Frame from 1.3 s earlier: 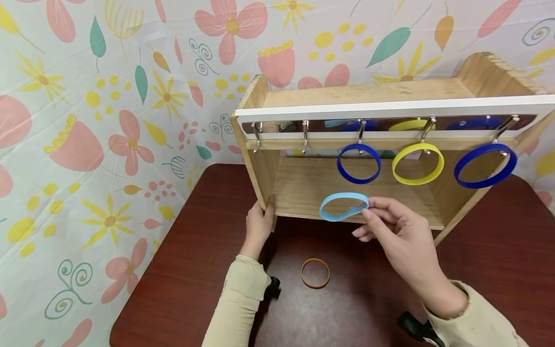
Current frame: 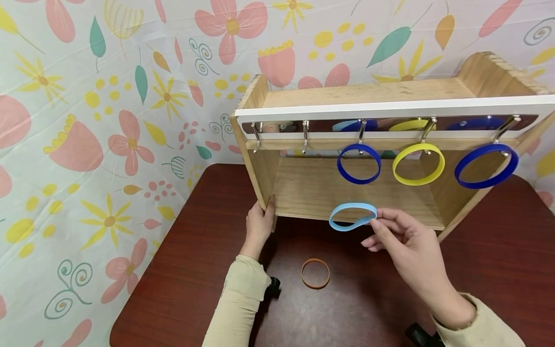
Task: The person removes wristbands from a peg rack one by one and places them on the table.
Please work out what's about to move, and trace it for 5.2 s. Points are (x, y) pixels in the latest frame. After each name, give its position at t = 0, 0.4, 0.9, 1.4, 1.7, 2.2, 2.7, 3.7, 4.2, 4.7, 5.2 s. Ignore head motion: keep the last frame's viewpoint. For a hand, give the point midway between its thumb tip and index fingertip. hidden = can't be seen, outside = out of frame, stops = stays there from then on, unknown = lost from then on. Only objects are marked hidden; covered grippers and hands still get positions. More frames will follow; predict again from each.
light blue wristband: (353, 216) (354, 219) (356, 222) (358, 228) (358, 231) (359, 238) (362, 244) (362, 254) (361, 258) (359, 264) (355, 270)
right hand: (381, 220) (382, 222) (384, 226) (385, 230) (385, 234) (386, 240) (387, 247) (389, 256) (387, 260) (384, 264) (379, 270)

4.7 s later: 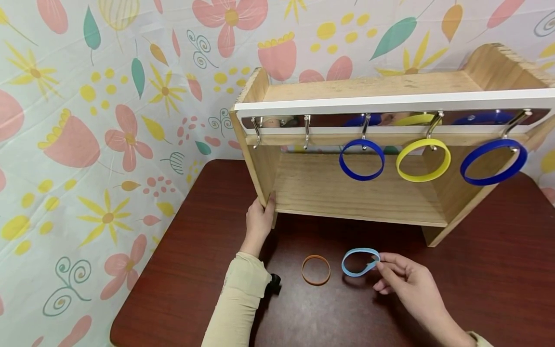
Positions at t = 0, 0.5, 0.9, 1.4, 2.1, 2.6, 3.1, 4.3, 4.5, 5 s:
light blue wristband: (361, 262) (356, 268) (352, 272) (350, 277) stops
right hand: (386, 261) (380, 267) (376, 271) (372, 275) (371, 278) (372, 280) (375, 276) (381, 243) (382, 239) (387, 228)

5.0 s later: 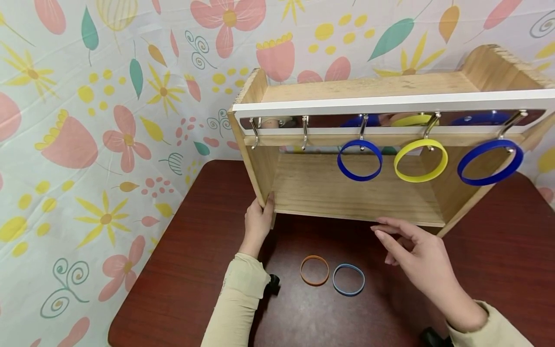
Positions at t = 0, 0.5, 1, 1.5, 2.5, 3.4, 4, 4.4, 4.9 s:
right hand: (385, 228) (386, 220) (388, 211) (387, 203) (383, 189) (379, 185) (377, 186) (382, 182) (389, 180)

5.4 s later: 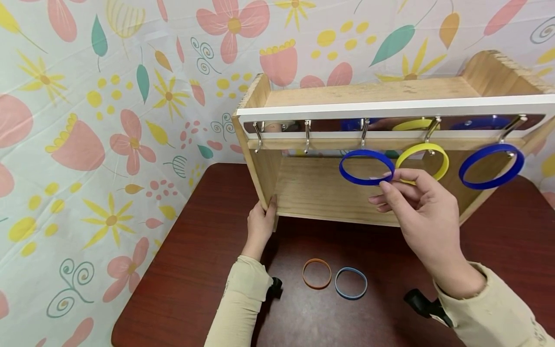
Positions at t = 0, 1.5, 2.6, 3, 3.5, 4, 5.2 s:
dark blue wristband: (367, 168) (378, 195) (387, 210) (390, 215) (391, 222) (391, 229) (393, 246)
right hand: (394, 183) (406, 206) (417, 221) (418, 226) (420, 233) (421, 239) (420, 256)

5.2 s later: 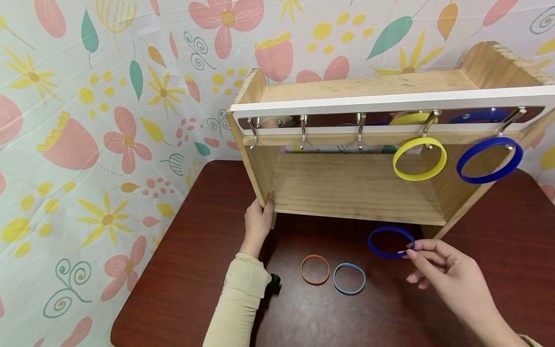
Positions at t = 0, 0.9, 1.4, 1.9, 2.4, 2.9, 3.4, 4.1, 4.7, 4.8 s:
dark blue wristband: (391, 242) (390, 255) (390, 263) (388, 272) (385, 277) (384, 280) stops
right hand: (418, 252) (417, 264) (417, 269) (413, 276) (410, 281) (409, 285) (408, 287) (412, 284) (408, 277) (408, 275)

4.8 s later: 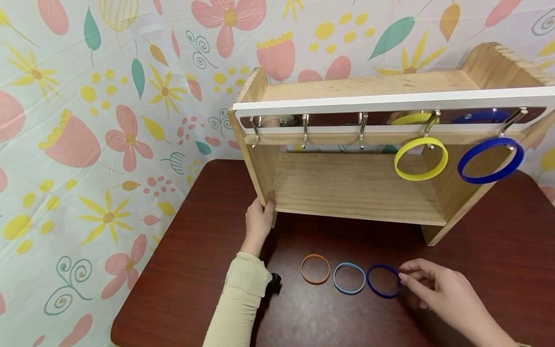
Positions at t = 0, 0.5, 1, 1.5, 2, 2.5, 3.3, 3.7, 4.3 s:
right hand: (408, 275) (408, 268) (409, 259) (410, 250) (411, 243) (415, 230) (426, 206) (428, 200) (428, 190)

